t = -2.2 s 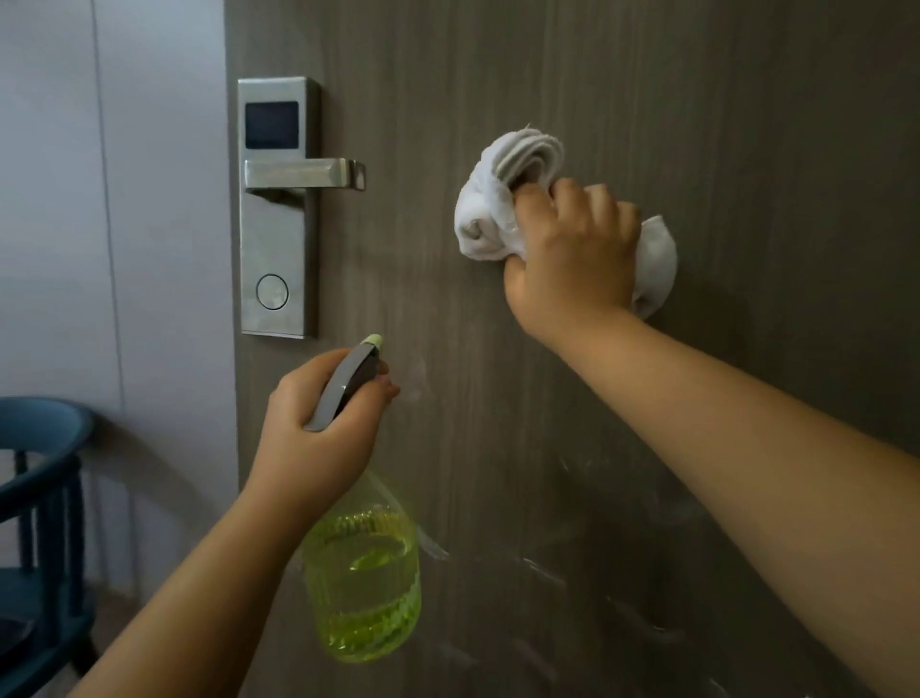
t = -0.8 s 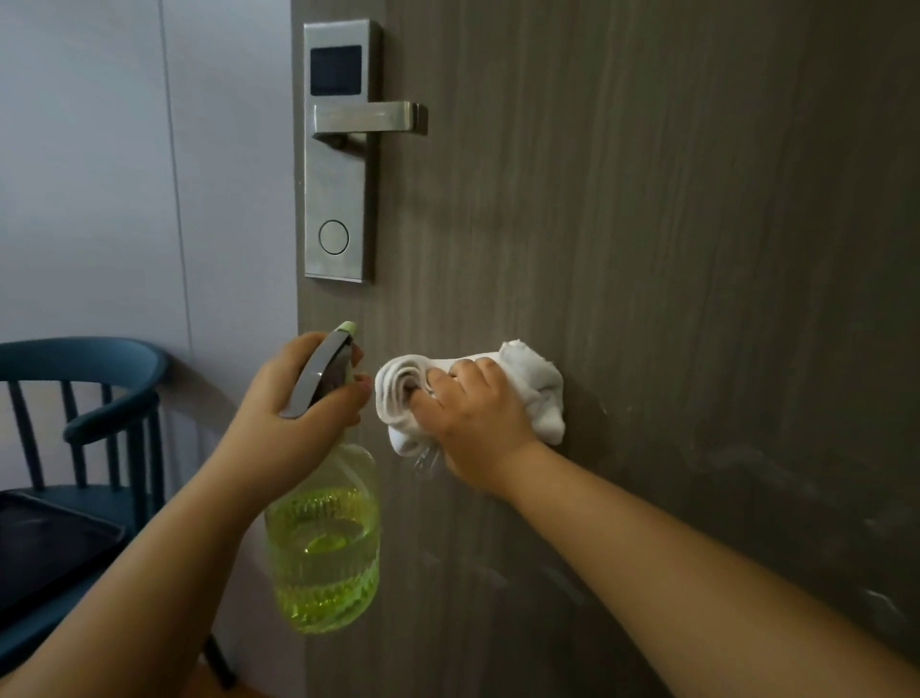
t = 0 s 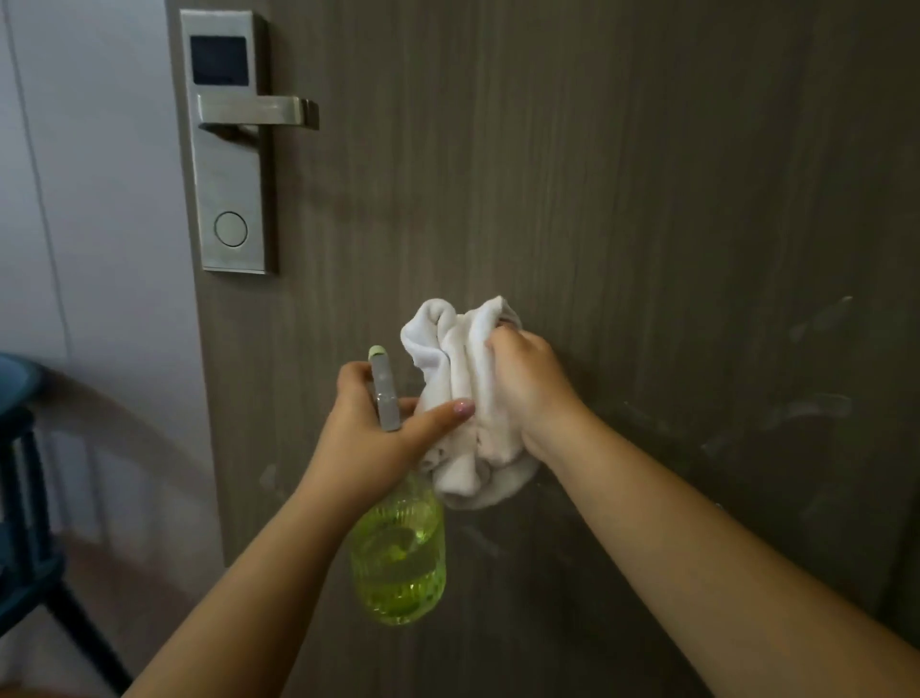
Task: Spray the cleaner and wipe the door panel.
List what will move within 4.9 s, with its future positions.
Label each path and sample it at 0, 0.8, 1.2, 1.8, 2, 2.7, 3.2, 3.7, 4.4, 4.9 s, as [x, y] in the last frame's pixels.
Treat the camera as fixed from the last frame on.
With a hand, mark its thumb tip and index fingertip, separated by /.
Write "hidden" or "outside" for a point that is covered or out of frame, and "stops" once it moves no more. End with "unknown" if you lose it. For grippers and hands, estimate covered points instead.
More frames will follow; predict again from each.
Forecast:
green spray bottle: [395, 518] [430, 505] [400, 500] [342, 524] [315, 537] [411, 523] [386, 408] [357, 426] [314, 452] [296, 442]
white cleaning cloth: [466, 400] [473, 406] [526, 431] [518, 414] [533, 402] [525, 467] [486, 448] [499, 412] [495, 391] [500, 352]
left hand: [469, 404]/[402, 366] [462, 369]/[446, 357] [436, 409]/[422, 374] [407, 418]/[381, 377] [394, 434]/[358, 394] [479, 431]/[466, 379] [418, 293]/[394, 263] [400, 296]/[371, 287] [417, 323]/[384, 342] [385, 294]/[307, 266]
right hand: [485, 321]/[461, 344] [431, 505]/[471, 348] [548, 366]/[523, 357] [572, 271]/[559, 295] [575, 216]/[565, 244] [532, 305]/[542, 325] [516, 334]/[505, 452] [514, 334]/[501, 331] [507, 322]/[514, 300] [508, 268]/[551, 253]

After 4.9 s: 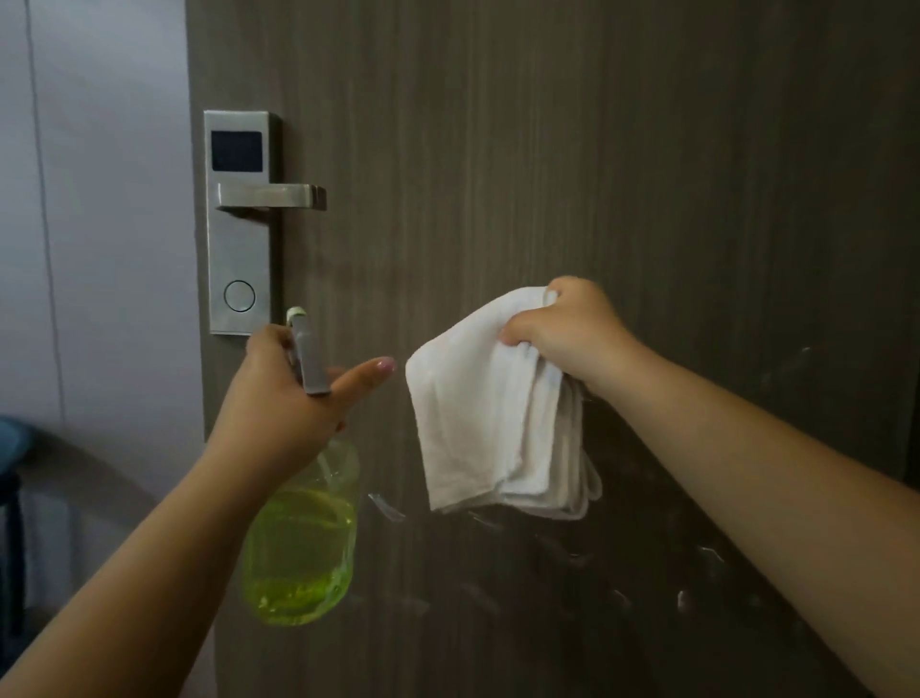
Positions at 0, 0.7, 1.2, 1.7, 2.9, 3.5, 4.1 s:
green spray bottle: [305, 504] [370, 512] [336, 508] [314, 553] [251, 695] [250, 689] outside
white cleaning cloth: [496, 410] [446, 451] [419, 445] [425, 460] [413, 396] [377, 457] [358, 382]
left hand: [391, 362]/[316, 334] [420, 389]/[374, 351] [387, 362]/[352, 360] [366, 401]/[342, 412] [284, 547]/[304, 568] [268, 546]/[282, 556] [241, 555]/[258, 568]
right hand: [500, 332]/[539, 320] [406, 358]/[441, 349] [414, 380]/[418, 374] [414, 442]/[430, 377] [414, 407]/[420, 338] [346, 467]/[329, 459] [359, 387]/[331, 356]

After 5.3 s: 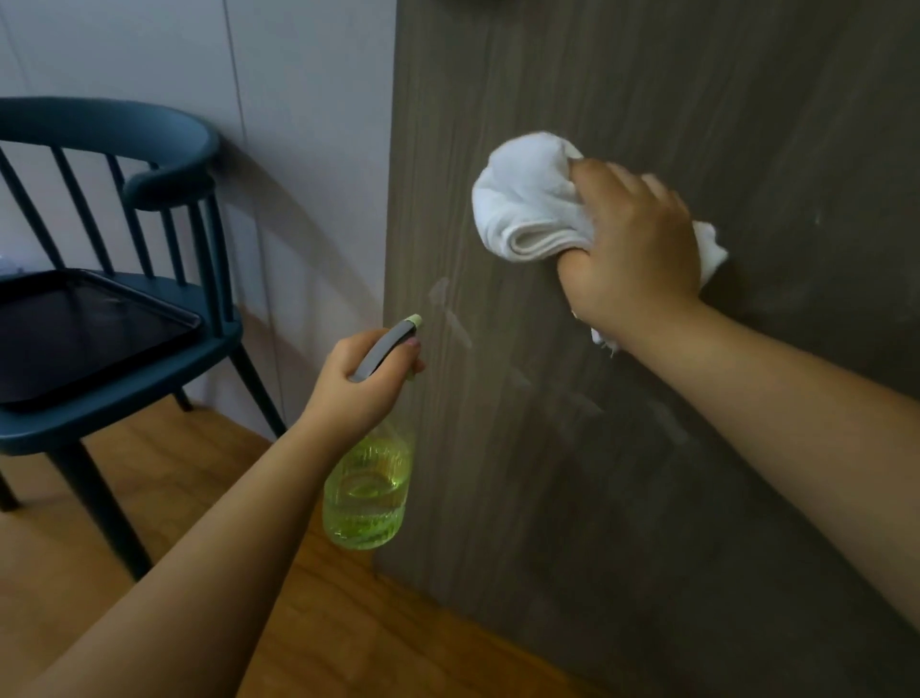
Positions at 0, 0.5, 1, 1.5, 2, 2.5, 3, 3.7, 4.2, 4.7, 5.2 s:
green spray bottle: [371, 458] [371, 443] [357, 463] [364, 457] [420, 511] [464, 562] [477, 568] [450, 599] [477, 611] [502, 606] [605, 551]
white cleaning cloth: [572, 219] [476, 258] [497, 303] [482, 320] [674, 258] [725, 272] [691, 245] [542, 412] [543, 333] [601, 430] outside
left hand: [417, 339]/[422, 361] [389, 330]/[396, 351] [393, 354]/[398, 372] [382, 347]/[396, 361] [465, 391]/[477, 408] [525, 443]/[522, 465] [520, 449]/[522, 455] [466, 475]/[472, 491] [502, 493]/[504, 511] [535, 486]/[530, 504] [672, 434]/[647, 448]
right hand: [578, 235]/[567, 173] [437, 282]/[423, 263] [466, 325]/[445, 307] [447, 362]/[438, 339] [682, 282]/[652, 212] [726, 297]/[728, 201] [695, 271]/[703, 179] [536, 430]/[511, 406] [541, 360]/[512, 332] [602, 458]/[563, 422] outside

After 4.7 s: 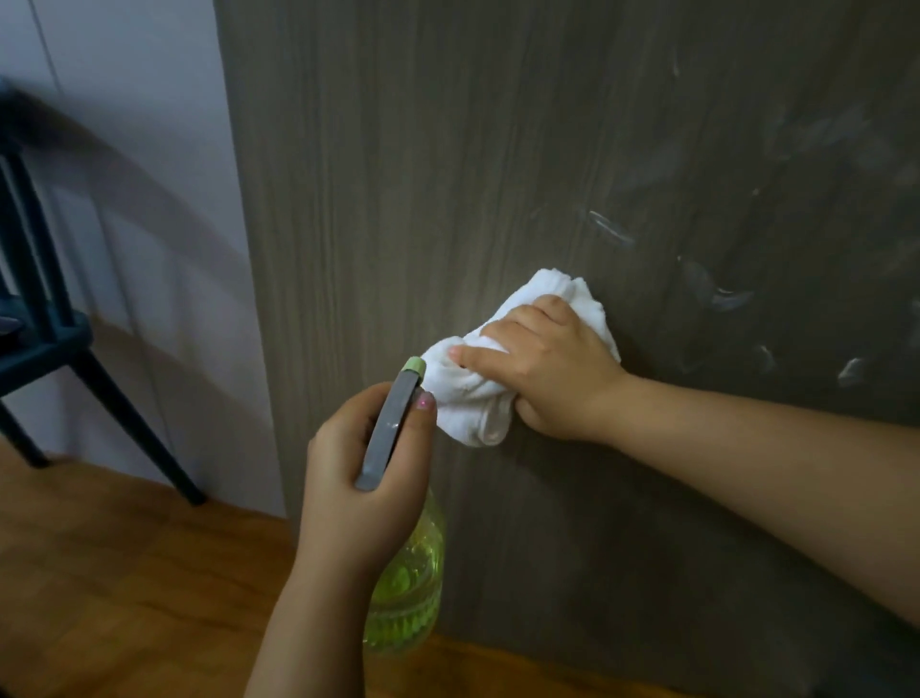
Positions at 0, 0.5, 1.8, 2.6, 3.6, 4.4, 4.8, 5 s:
green spray bottle: [413, 544] [518, 438] [499, 376] [457, 353] [737, 351] [722, 259] [724, 265] [714, 254]
white cleaning cloth: [510, 350] [794, 182] [618, 284] [562, 244] outside [853, 157] [889, 76] outside
left hand: [434, 393]/[434, 421] [567, 285]/[550, 326] [523, 214]/[538, 250] [461, 196]/[483, 224] [854, 170]/[787, 259] [769, 70]/[763, 120] [772, 67]/[762, 124] [746, 60]/[761, 103]
right hand: [517, 379]/[470, 349] [796, 192]/[815, 116] [608, 296]/[574, 260] [544, 254]/[518, 217] outside [855, 189]/[821, 116] outside/[898, 14] outside

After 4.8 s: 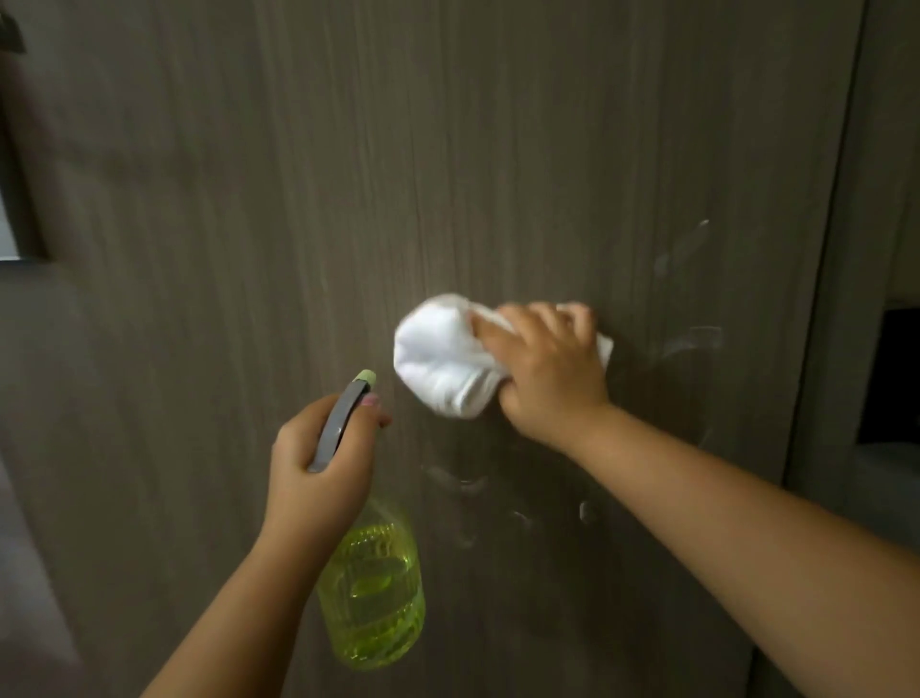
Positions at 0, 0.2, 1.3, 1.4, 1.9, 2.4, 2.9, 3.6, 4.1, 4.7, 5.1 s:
green spray bottle: [368, 544] [366, 532] [485, 549] [506, 542] [540, 476] [552, 421] [541, 447] [512, 484] [588, 514] [634, 490] [623, 472]
white cleaning cloth: [477, 354] [450, 264] [749, 379] [786, 377] [748, 192] [658, 350] [680, 212] [610, 449] [792, 395] [767, 275] [712, 427]
left hand: [372, 394]/[387, 420] [361, 386]/[384, 406] [539, 409]/[539, 449] [565, 410]/[558, 454] [576, 351]/[577, 385] [566, 291]/[568, 330] [554, 309]/[563, 342] [532, 353]/[525, 391] [636, 390]/[623, 430] [656, 368]/[657, 399] [637, 352]/[640, 387]
right hand: [501, 369]/[472, 315] [469, 286]/[451, 231] [750, 368]/[753, 358] [788, 361]/[788, 359] [761, 199]/[774, 181] [674, 375]/[674, 324] [704, 226]/[709, 200] [627, 459]/[603, 413] [797, 386]/[805, 372] [786, 288]/[789, 276] [735, 441]/[733, 402]

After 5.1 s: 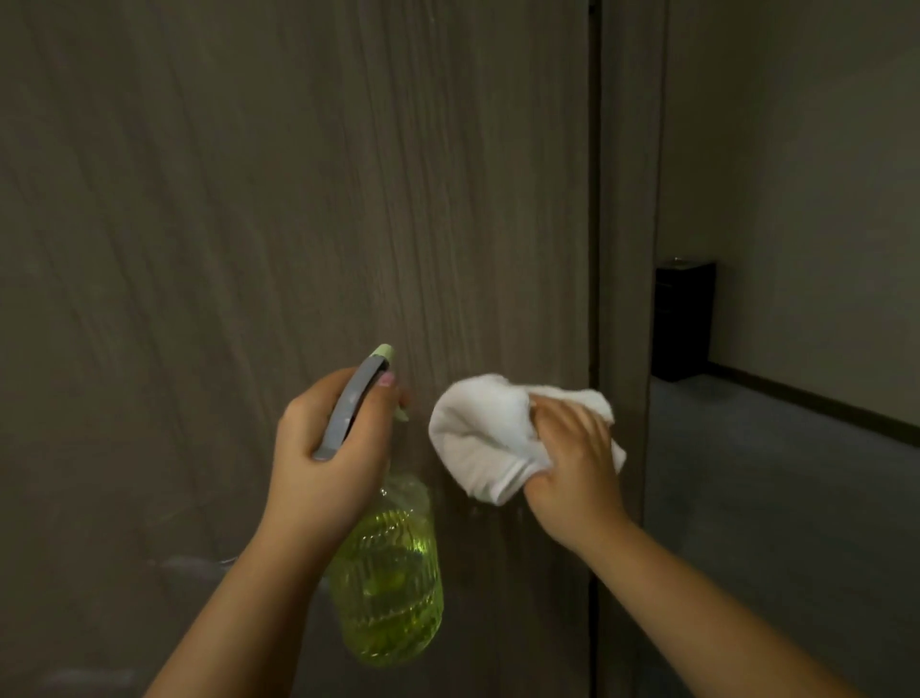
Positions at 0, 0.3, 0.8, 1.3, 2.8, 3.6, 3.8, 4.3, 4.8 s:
green spray bottle: [382, 530] [380, 556] [375, 548] [394, 625] [407, 673] [387, 656] [396, 667] outside outside
white cleaning cloth: [506, 432] [517, 376] [517, 318] [594, 439] [511, 505] [502, 530] [512, 569] [603, 514] [566, 443]
left hand: [390, 372]/[403, 413] [389, 393]/[401, 427] [391, 393]/[392, 429] [430, 457]/[421, 487] [418, 523]/[416, 540] [405, 521]/[407, 538] [412, 535]/[412, 547] [452, 579]/[450, 598] [440, 578]/[434, 588]
right hand: [527, 444]/[523, 401] [542, 380]/[531, 346] [547, 347]/[549, 335] [596, 427]/[593, 421] [535, 515]/[520, 477] [523, 536]/[511, 493] [522, 567]/[514, 548] [610, 502]/[605, 499] [580, 458]/[583, 436]

